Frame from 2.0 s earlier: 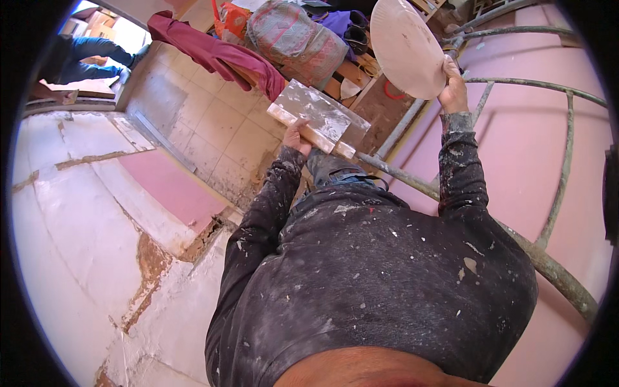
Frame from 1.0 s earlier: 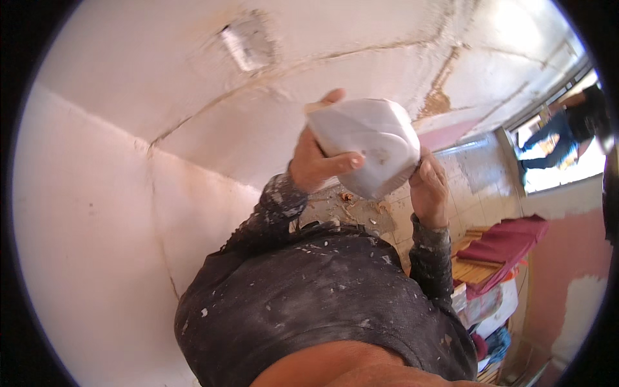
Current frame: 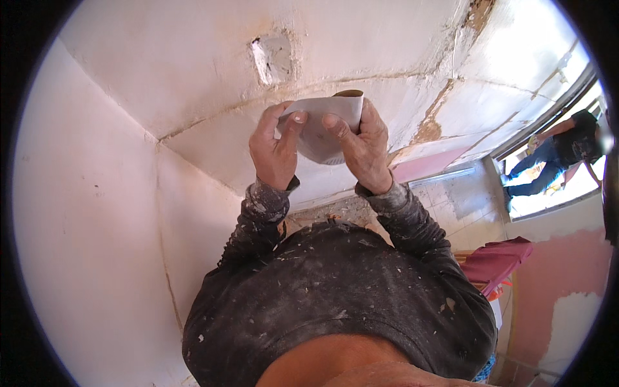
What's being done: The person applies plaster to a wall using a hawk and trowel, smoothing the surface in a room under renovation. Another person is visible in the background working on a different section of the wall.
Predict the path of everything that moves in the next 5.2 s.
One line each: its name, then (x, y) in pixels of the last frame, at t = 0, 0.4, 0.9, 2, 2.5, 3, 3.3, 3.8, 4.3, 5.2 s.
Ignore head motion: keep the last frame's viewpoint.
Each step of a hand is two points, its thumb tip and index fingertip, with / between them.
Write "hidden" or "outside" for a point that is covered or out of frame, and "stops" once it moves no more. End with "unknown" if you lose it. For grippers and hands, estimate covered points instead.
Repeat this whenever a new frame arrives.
round white sandpaper disc: (321, 126) (313, 134) (300, 115) (288, 107) (380, 107) (441, 127) (481, 163) (496, 194) (475, 170) (475, 166)
left hand: (298, 110)/(290, 104) (281, 95)/(300, 101) (305, 127)/(303, 101) (288, 98)/(287, 96) (392, 92)/(388, 87) (461, 123)/(455, 109) (506, 173)/(504, 144) (511, 199)/(521, 180) (481, 161)/(495, 149) (491, 165)/(499, 150)
right hand: (329, 114)/(331, 104) (322, 89)/(305, 110) (320, 100)/(298, 101) (297, 153)/(299, 137) (373, 162)/(371, 162) (416, 178)/(434, 165) (457, 199)/(479, 197) (464, 220)/(476, 218) (455, 203)/(448, 191) (460, 201)/(446, 198)

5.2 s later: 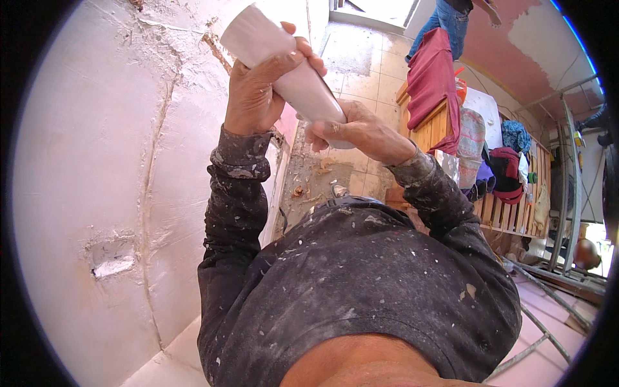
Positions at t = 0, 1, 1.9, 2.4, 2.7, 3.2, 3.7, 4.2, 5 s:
round white sandpaper disc: (288, 77) (354, 76) (391, 105) (394, 126) (399, 132) (406, 132) (411, 118) (417, 121) (409, 123)
left hand: (296, 57)/(289, 28) (363, 63)/(363, 16) (374, 108)/(403, 92) (389, 108)/(410, 96) (396, 126)/(407, 104) (407, 163)/(418, 124) (419, 123)/(415, 110) (410, 120)/(412, 108) (405, 117)/(405, 114)
right hand: (320, 127)/(311, 128) (359, 111)/(346, 106) (391, 139)/(380, 135) (392, 149)/(381, 139) (405, 155)/(391, 142) (397, 152)/(404, 146) (420, 134)/(434, 124) (431, 124)/(441, 101) (422, 135)/(426, 117)

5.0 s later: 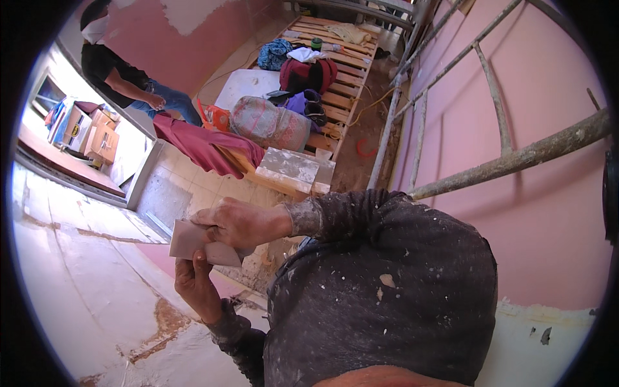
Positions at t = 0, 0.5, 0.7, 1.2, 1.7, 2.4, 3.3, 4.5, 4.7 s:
round white sandpaper disc: (201, 245) (209, 244) (195, 266) (213, 287) (255, 328) (229, 250) (260, 266) (240, 260) (228, 251)
left hand: (196, 249)/(196, 241) (200, 249)/(205, 242) (194, 274)/(201, 262) (212, 291)/(212, 286) (253, 338)/(252, 330) (219, 261)/(217, 244) (235, 274)/(235, 255) (249, 271)/(236, 263) (236, 261)/(224, 252)
right hand: (211, 237)/(197, 226) (215, 238)/(209, 230) (215, 263)/(214, 255) (234, 285)/(230, 282) (265, 317)/(254, 316) (240, 240)/(227, 241) (258, 245)/(248, 253) (254, 266)/(234, 247) (240, 261)/(223, 232)

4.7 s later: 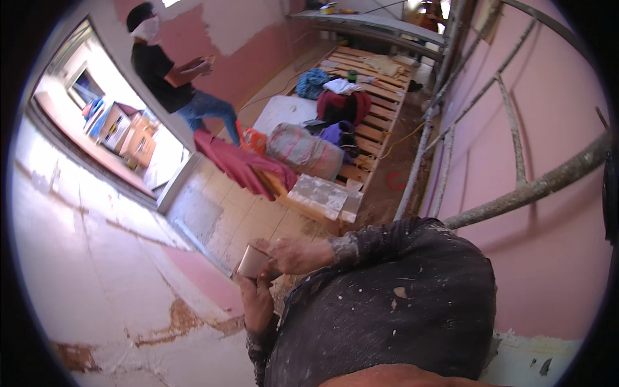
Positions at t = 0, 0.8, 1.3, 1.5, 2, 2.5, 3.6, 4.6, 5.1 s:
round white sandpaper disc: (255, 263) (247, 244) (234, 236) (232, 233) (228, 243) (245, 242) (259, 236) (246, 234) (244, 220)
left hand: (260, 273)/(251, 264) (245, 251)/(244, 239) (220, 233)/(215, 218) (208, 230)/(212, 221) (195, 228)/(217, 234) (225, 213)/(244, 225) (237, 229)/(243, 228) (227, 250)/(234, 234) (240, 233)/(229, 215)
right hand: (264, 273)/(253, 246) (264, 242)/(242, 236) (253, 236)/(230, 216) (244, 234)/(238, 215) (246, 244)/(246, 240) (260, 238)/(257, 225) (266, 250)/(256, 230) (258, 227)/(253, 226) (252, 242)/(255, 237)

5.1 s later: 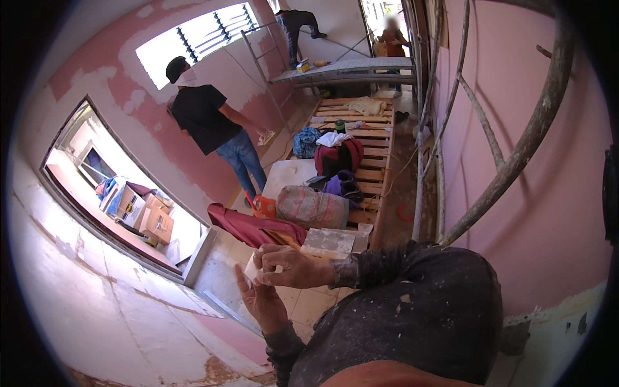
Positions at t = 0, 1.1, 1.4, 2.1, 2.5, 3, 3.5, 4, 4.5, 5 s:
round white sandpaper disc: (255, 268) (272, 291) (268, 282) (276, 289) (272, 295) (286, 291) (298, 299) (285, 294) (272, 283) (260, 276)
left hand: (254, 279)/(244, 267) (255, 291)/(256, 286) (273, 292)/(258, 282) (276, 286)/(264, 282) (265, 292)/(261, 286) (287, 290)/(274, 287) (282, 295)/(284, 288) (272, 297)/(281, 299) (286, 282)/(254, 279) (267, 284)/(238, 279)
right hand: (262, 283)/(266, 280) (289, 312)/(261, 286) (286, 290)/(286, 285) (339, 166)/(327, 157) (287, 308)/(266, 288) (291, 286)/(280, 275) (288, 290)/(293, 290) (290, 293)/(292, 285) (288, 281)/(282, 274) (265, 275)/(260, 265)

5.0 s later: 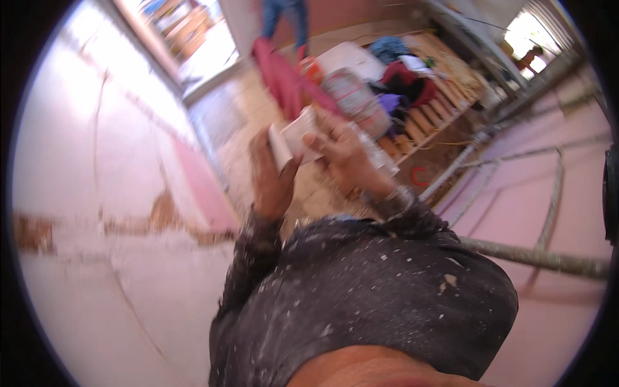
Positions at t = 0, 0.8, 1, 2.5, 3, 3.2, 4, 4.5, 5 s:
round white sandpaper disc: (295, 138) (217, 273) (207, 312) outside outside outside (272, 355) (287, 317) (282, 303)
left hand: (298, 154)/(265, 127) (194, 269)/(192, 266) (191, 322)/(191, 312) outside outside outside (269, 382)/(259, 362) (285, 338)/(265, 323) (273, 317)/(274, 319)
right hand: (304, 142)/(300, 125) (228, 257)/(212, 247) (211, 299)/(201, 292) (244, 369)/(226, 367) (232, 367)/(226, 365) (236, 371)/(228, 367) (263, 331)/(259, 327) (286, 293)/(278, 295) (291, 286)/(268, 290)

